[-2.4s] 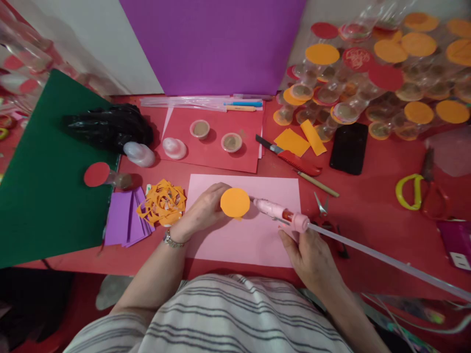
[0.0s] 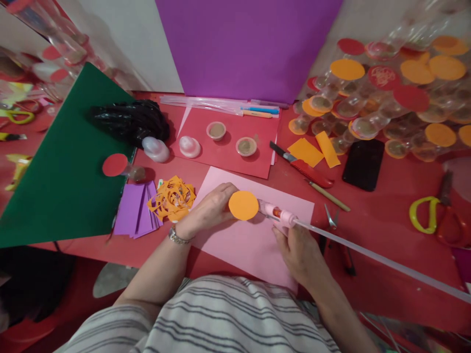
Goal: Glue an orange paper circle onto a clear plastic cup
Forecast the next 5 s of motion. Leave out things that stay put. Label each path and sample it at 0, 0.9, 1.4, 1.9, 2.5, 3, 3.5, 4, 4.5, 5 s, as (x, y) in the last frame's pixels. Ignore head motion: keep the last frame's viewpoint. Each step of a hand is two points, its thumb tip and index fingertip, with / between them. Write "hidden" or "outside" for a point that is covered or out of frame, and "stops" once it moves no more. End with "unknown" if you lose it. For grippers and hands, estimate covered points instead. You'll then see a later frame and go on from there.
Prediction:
pink hot glue gun: (280, 214) (279, 220) (288, 227) (280, 220) (287, 224) (278, 217) (286, 221) (280, 218) (287, 218) (281, 221)
right hand: (275, 230)/(277, 219) (274, 231)/(274, 229) (281, 243)/(284, 239) (275, 233)/(276, 229) (280, 241)/(282, 233) (271, 229)/(273, 225) (279, 238)/(283, 227) (274, 230)/(276, 226) (279, 235)/(282, 225) (275, 233)/(277, 228)

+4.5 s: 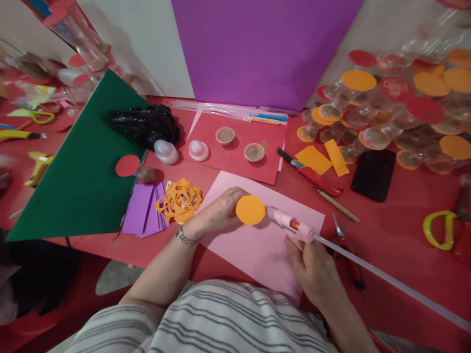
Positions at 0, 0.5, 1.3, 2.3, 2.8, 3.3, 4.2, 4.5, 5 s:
clear plastic cup hourglass with orange paper ends: (250, 211) (251, 211) (251, 210) (247, 201) (247, 200) (245, 206) (273, 224) (271, 231) (277, 227)
pink hot glue gun: (294, 226) (288, 228) (289, 226) (362, 232) (376, 229) stops
left hand: (246, 217)/(253, 203) (250, 215)/(250, 204) (251, 214)/(246, 207) (245, 212)/(246, 195) (252, 214)/(250, 197) (258, 224)/(251, 197) (249, 203)/(254, 199) (253, 206)/(251, 210) (251, 206)/(253, 208)
right hand: (286, 243)/(289, 232) (282, 240)/(283, 234) (282, 242)/(284, 232) (353, 242)/(346, 246) (372, 245)/(363, 235) (355, 247)/(362, 230) (278, 203)/(277, 208) (275, 206)/(275, 212) (278, 207)/(276, 216)

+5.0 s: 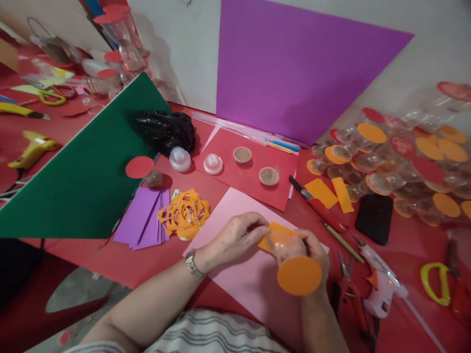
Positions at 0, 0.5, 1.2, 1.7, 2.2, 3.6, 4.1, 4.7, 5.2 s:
clear plastic cup hourglass with orange paper ends: (291, 259) (277, 254) (259, 217) (274, 240) (267, 268) (248, 206) (253, 210) (257, 219) (258, 218)
red and black snips: (347, 287) (347, 287) (347, 287) (344, 277) (386, 288) hidden hidden (275, 246) (276, 247)
left hand: (266, 232)/(267, 235) (285, 262)/(286, 239) (266, 232)/(259, 205) (276, 258)/(273, 227) (278, 278)/(261, 247) (273, 212)/(265, 201) (282, 220)/(270, 210) (280, 228)/(256, 199) (277, 227)/(256, 200)
right hand: (292, 236)/(286, 245) (281, 231)/(274, 234) (339, 288)/(333, 276) (330, 287)/(346, 271) (372, 325)/(384, 296) unknown

